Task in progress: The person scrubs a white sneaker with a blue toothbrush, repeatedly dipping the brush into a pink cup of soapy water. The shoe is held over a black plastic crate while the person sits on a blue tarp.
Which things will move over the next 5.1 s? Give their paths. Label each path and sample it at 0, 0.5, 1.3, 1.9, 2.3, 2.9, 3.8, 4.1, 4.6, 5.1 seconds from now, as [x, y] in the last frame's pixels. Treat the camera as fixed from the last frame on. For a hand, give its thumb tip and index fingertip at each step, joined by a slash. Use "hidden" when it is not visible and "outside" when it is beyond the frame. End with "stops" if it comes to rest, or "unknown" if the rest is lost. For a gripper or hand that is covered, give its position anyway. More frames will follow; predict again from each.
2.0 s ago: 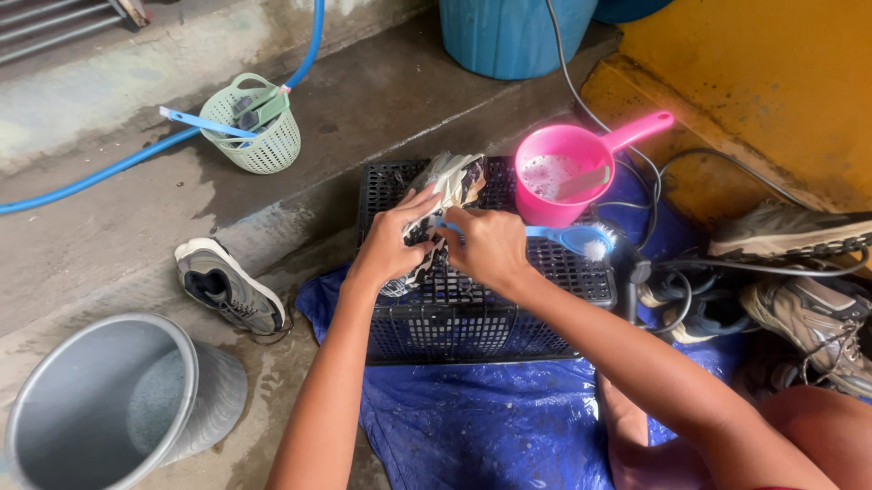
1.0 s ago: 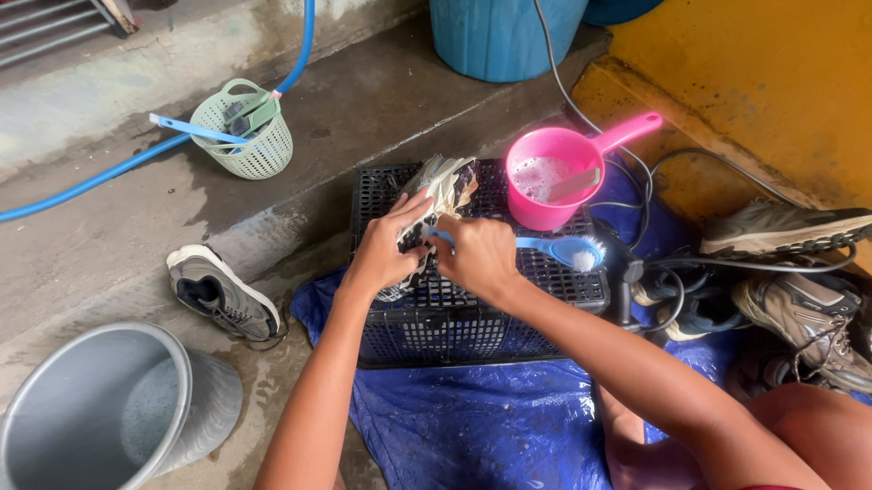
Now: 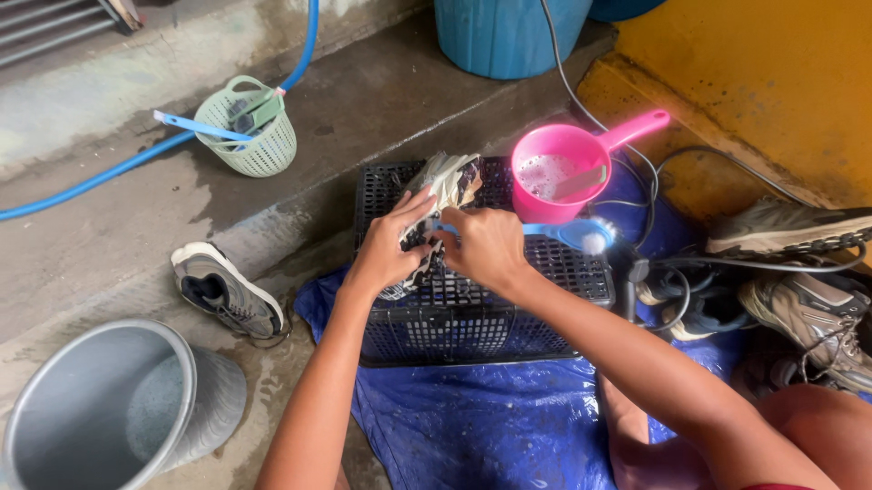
blue scrub brush with white bristles: [529, 229] [523, 224] [524, 230] [523, 229] [532, 230] [529, 242] [528, 239] [525, 231] [562, 204] [606, 180]
left hand: [431, 251]/[440, 197] [430, 250]/[438, 196] [429, 250]/[439, 193] [430, 282]/[416, 211] [419, 284]/[428, 208] [417, 281]/[427, 203] [417, 283]/[424, 206] [417, 283]/[426, 214] [418, 284]/[425, 207] [415, 269]/[414, 211]
right hand: [448, 236]/[447, 227] [446, 241]/[442, 230] [445, 240]/[444, 233] [443, 234]/[443, 226] [452, 226]/[461, 222] [450, 239]/[452, 237] [449, 237]/[452, 232] [445, 224]/[447, 223] [477, 200]/[484, 192] [534, 173]/[539, 166]

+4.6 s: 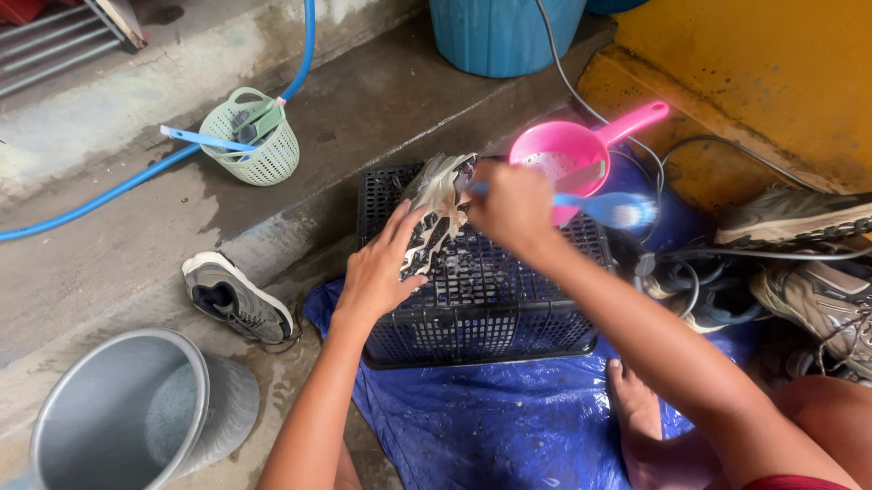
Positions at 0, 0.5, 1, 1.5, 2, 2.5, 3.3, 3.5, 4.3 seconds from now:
blue scrub brush with white bristles: [561, 200] [606, 174] [514, 246] [507, 253] [512, 244] [514, 233] [518, 237] [522, 232] [522, 247]
left hand: [420, 285]/[424, 208] [417, 271]/[414, 213] [418, 264]/[413, 207] [414, 265]/[413, 209] stops
right hand: [476, 200]/[483, 191] [533, 170]/[539, 163] [434, 233]/[432, 226] [437, 249]/[430, 242] [433, 240]/[431, 237] [445, 238]/[437, 236] [437, 235]/[436, 228] [441, 229]/[442, 230] [439, 242]/[439, 236]

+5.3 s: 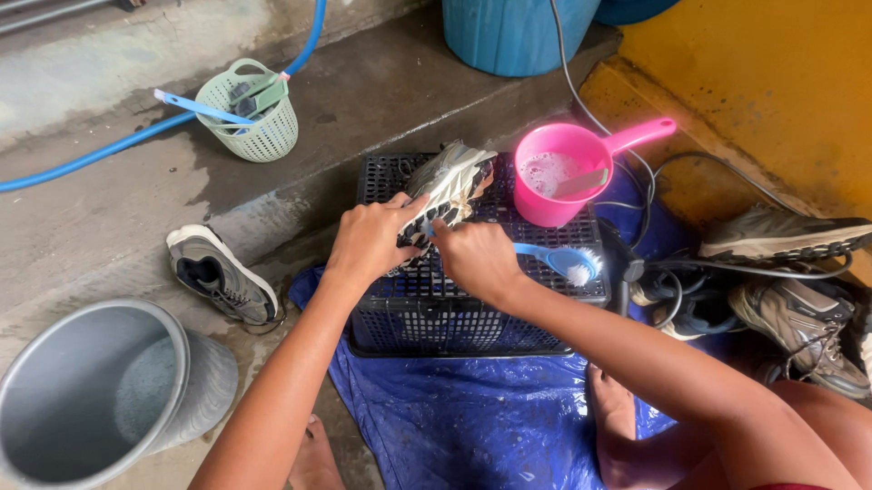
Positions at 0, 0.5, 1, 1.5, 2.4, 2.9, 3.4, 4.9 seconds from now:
blue scrub brush with white bristles: [519, 248] [514, 252] [515, 250] [519, 240] [525, 227] [523, 233] [517, 239] [523, 230]
right hand: [442, 241]/[437, 227] [440, 253]/[443, 254] [438, 242]/[437, 233] [438, 236]/[438, 224] [442, 226]/[440, 213] [440, 231]/[441, 218] [441, 240]/[434, 225] [442, 240]/[439, 228]

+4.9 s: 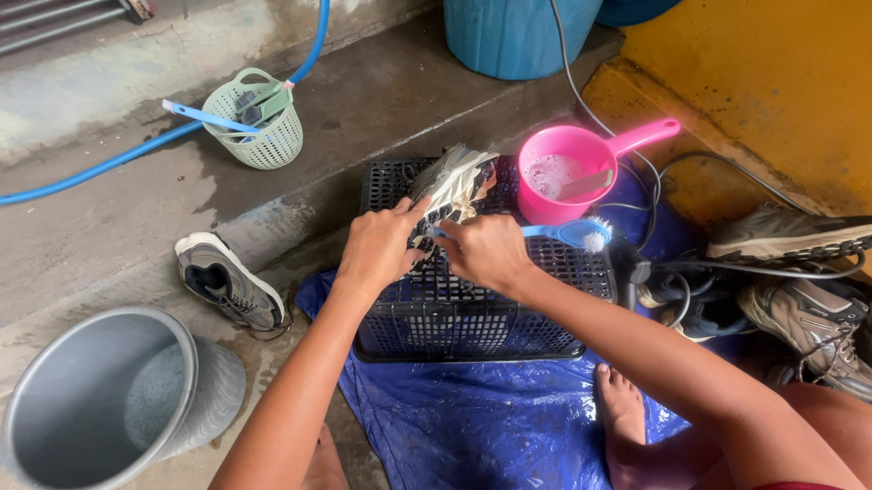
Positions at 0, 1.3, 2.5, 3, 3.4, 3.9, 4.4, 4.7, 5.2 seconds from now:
blue scrub brush with white bristles: [527, 231] [526, 242] [521, 244] [526, 232] [521, 238] [528, 232] [528, 226] [524, 229] [632, 156]
right hand: [446, 242]/[443, 230] [444, 238]/[451, 235] [440, 247]/[446, 238] [443, 236]/[447, 232] [442, 242]/[440, 230] [444, 230]/[451, 236] [445, 229]/[456, 235] [443, 234]/[455, 243] [537, 160]/[549, 153]

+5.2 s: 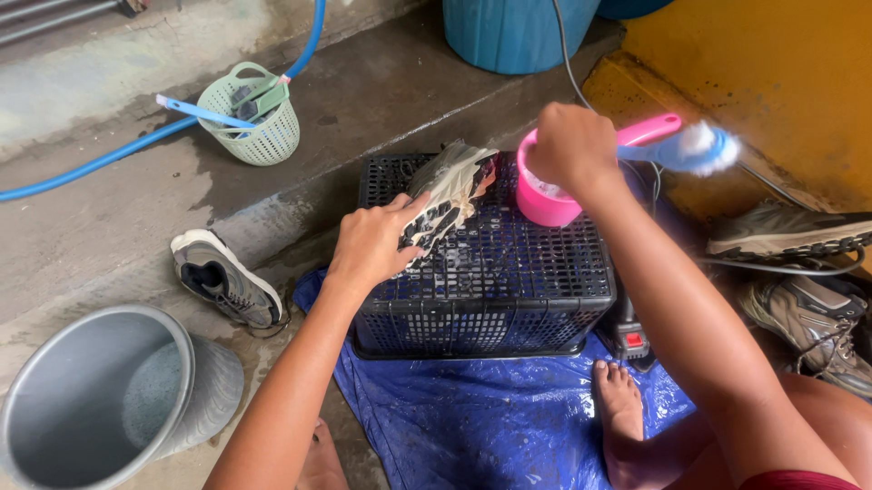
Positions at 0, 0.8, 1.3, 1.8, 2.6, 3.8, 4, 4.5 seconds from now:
blue scrub brush with white bristles: [632, 152] [621, 173] [512, 248] [510, 249] [539, 228] [544, 231] [540, 230] [537, 243]
left hand: [415, 254]/[429, 198] [405, 255]/[418, 202] [405, 250]/[417, 204] [408, 252]/[421, 205] [444, 248]/[437, 205] [432, 244]/[444, 204] stops
right hand: [537, 156]/[548, 149] [553, 190]/[558, 181] [430, 241]/[429, 232] [432, 246]/[434, 244] [456, 227]/[458, 231] [456, 223]/[456, 214] [453, 225]/[452, 212] [453, 240]/[451, 228]

